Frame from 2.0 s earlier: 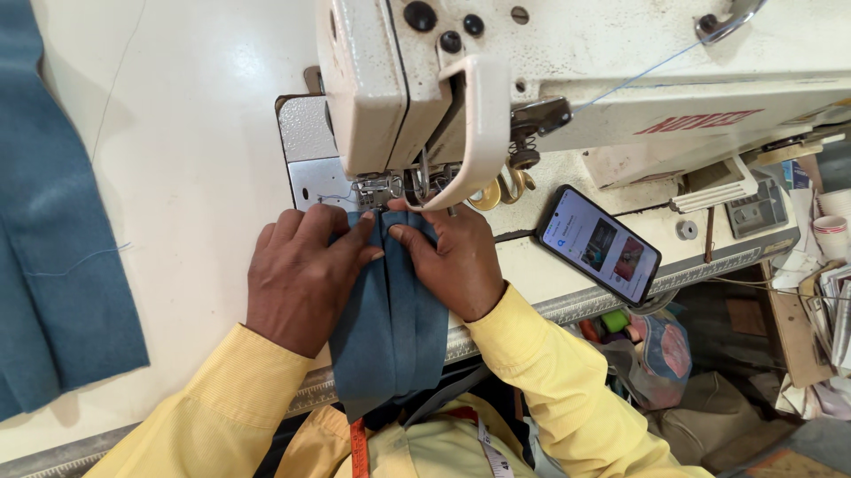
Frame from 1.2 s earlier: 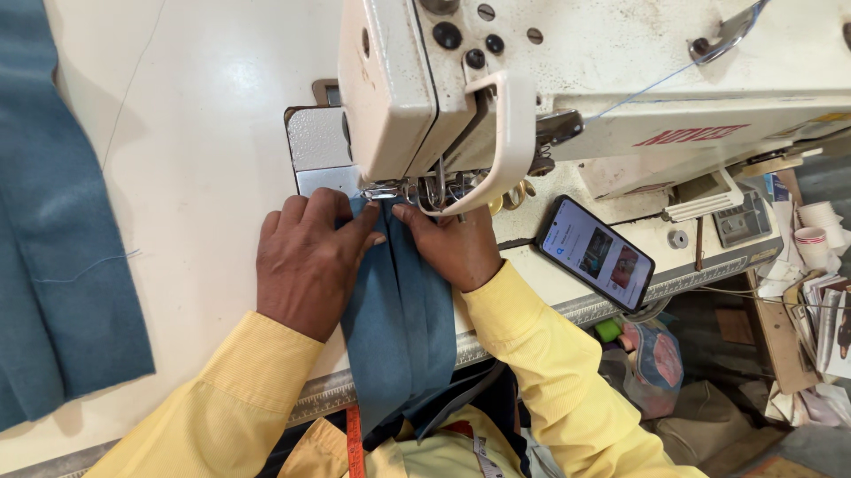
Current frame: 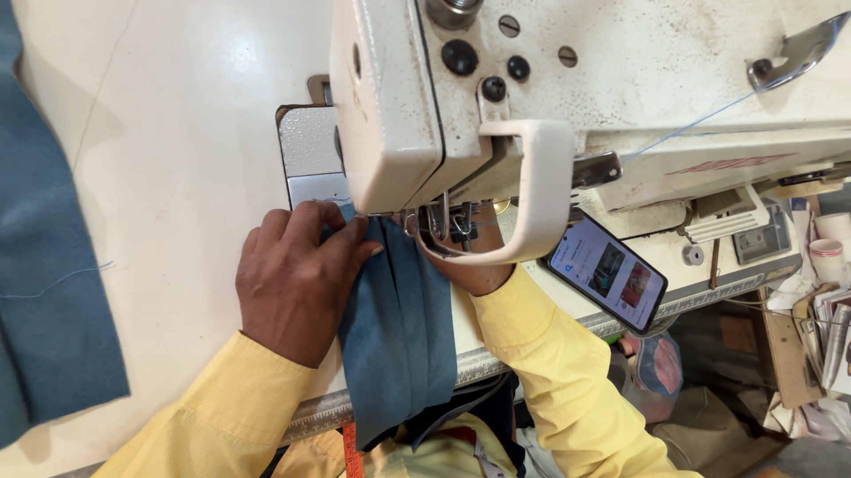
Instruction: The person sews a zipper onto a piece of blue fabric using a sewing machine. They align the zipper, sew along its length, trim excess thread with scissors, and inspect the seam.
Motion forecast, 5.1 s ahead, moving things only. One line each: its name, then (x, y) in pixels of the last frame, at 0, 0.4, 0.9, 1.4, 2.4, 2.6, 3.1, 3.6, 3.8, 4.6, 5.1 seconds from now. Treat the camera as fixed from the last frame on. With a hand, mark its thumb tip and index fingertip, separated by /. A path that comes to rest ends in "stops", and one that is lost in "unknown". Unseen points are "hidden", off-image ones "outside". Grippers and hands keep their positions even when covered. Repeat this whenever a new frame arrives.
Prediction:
blue fabric strip with black zipper: (398, 328) (396, 328) (396, 328) (401, 349) (426, 376) (420, 368) (420, 369) (408, 337) (406, 330) (405, 332) (404, 349)
left hand: (376, 250)/(361, 221) (372, 250)/(359, 224) (372, 249)/(362, 220) (367, 254)/(356, 236) (372, 239)/(389, 237) (378, 235)/(392, 242) (389, 232)/(401, 246) (376, 247)/(361, 213) (380, 253)/(354, 207) (386, 260)/(349, 210) (380, 266)/(355, 221)
right hand: (403, 216)/(403, 194) (410, 209)/(413, 183) (406, 207)/(410, 183) (404, 242)/(430, 195) outside outside outside outside outside outside outside

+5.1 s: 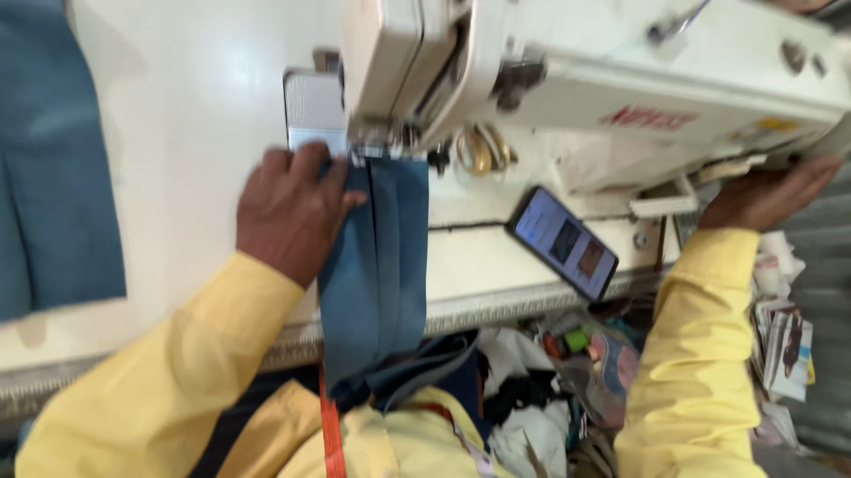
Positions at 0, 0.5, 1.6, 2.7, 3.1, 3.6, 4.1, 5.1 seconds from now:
blue fabric strip with black zipper: (376, 279) (360, 275) (363, 307) (360, 301) (363, 304) (364, 301) (366, 296) (376, 291)
left hand: (361, 202)/(341, 159) (332, 324)/(303, 326) (360, 423)/(358, 398) (365, 395)/(364, 392) (369, 395)/(372, 389) (369, 408)/(370, 390) (345, 441)/(326, 430) (379, 268)/(372, 231)
right hand: (834, 151)/(839, 122) (395, 386)/(395, 358) (389, 411)/(384, 373) (381, 401)/(374, 390) (432, 398)/(436, 365) (407, 396)/(375, 376) (383, 370)/(371, 362) (378, 374)/(371, 359)

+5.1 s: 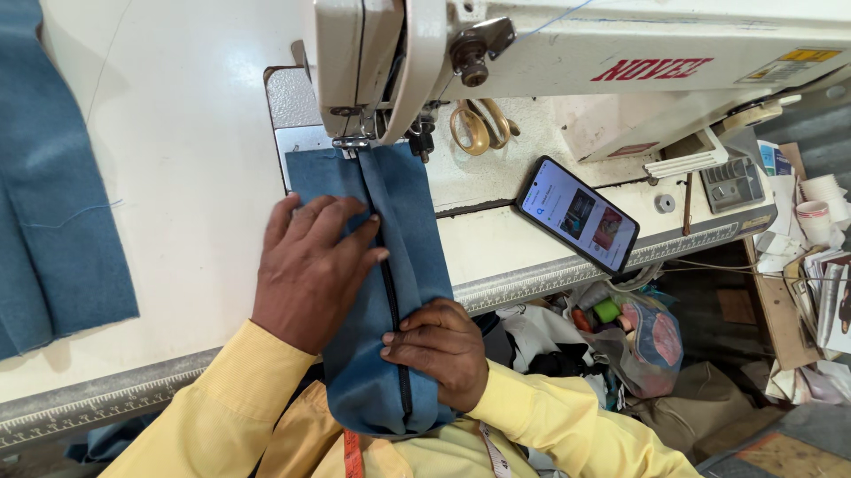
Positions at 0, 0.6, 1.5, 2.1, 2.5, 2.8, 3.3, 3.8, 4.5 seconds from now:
blue fabric strip with black zipper: (386, 281) (387, 287) (387, 283) (387, 268) (383, 253) (378, 245) (373, 237) (367, 222) (365, 208)
left hand: (385, 259)/(374, 221) (385, 260)/(376, 206) (381, 252)/(362, 199) (375, 237)/(357, 179) (368, 217)/(354, 182) (368, 226)/(352, 185) (364, 232)/(347, 188) (366, 235)/(335, 162) (359, 193)/(331, 118)
right hand: (397, 364)/(387, 350) (402, 360)/(388, 349) (409, 358)/(390, 344) (398, 351)/(390, 325) (396, 332)/(386, 306) (398, 324)/(382, 296) (397, 295)/(377, 275) (396, 270)/(372, 252) (385, 224)/(368, 210)

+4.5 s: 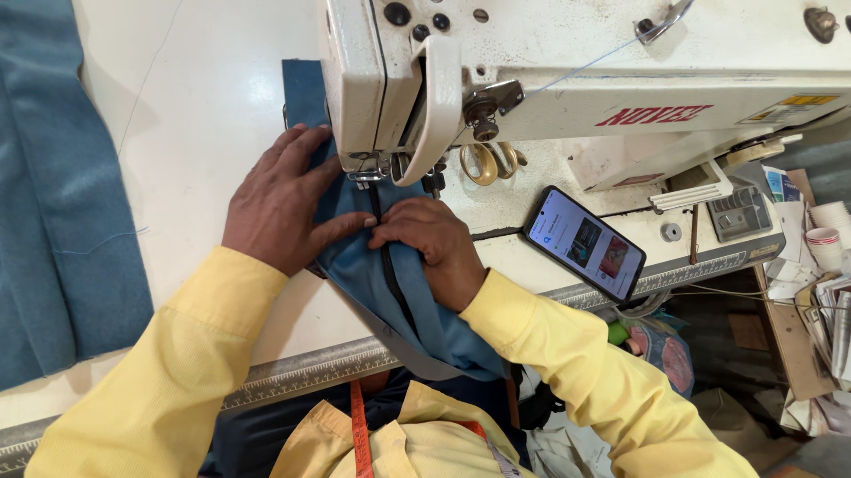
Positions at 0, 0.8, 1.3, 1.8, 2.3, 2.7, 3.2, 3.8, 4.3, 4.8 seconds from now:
blue fabric strip with black zipper: (375, 239) (388, 252) (389, 245) (396, 345) (384, 343) (389, 335) (383, 329) (384, 326) stops
left hand: (370, 224)/(345, 153) (366, 208)/(322, 131) (392, 402)/(385, 385) (414, 461)/(364, 389) (352, 429)/(363, 426) (378, 445)/(375, 421) (370, 422)/(376, 416) (381, 410)/(385, 421) (378, 403)/(385, 412) (384, 404)/(387, 404)
right hand: (394, 255)/(378, 241) (434, 276)/(446, 225) (474, 400)/(480, 393) outside (433, 416)/(413, 401) (422, 426)/(412, 394) (408, 430)/(395, 407) stops

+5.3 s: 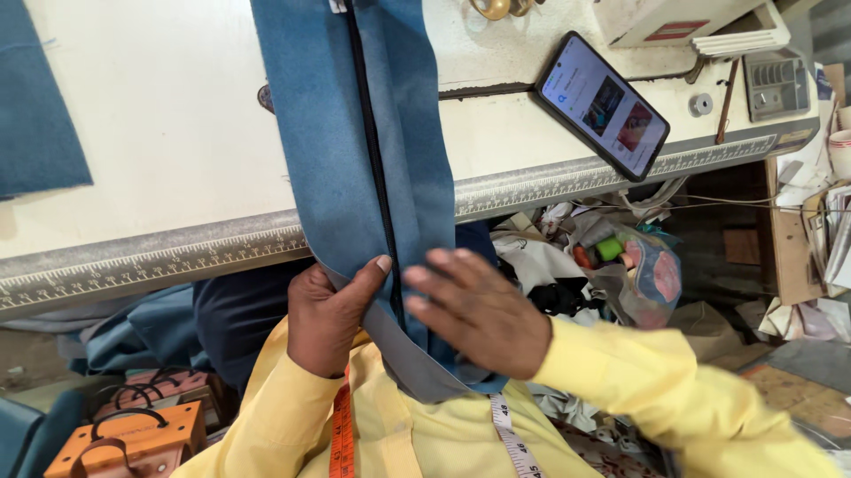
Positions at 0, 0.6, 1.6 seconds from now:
blue fabric strip with black zipper: (372, 179) (369, 160) (369, 119)
left hand: (378, 265)/(382, 265) (377, 279)/(366, 247) (387, 214)/(345, 118)
right hand: (452, 304)/(427, 285) (401, 267)/(382, 251) (396, 255)/(382, 247)

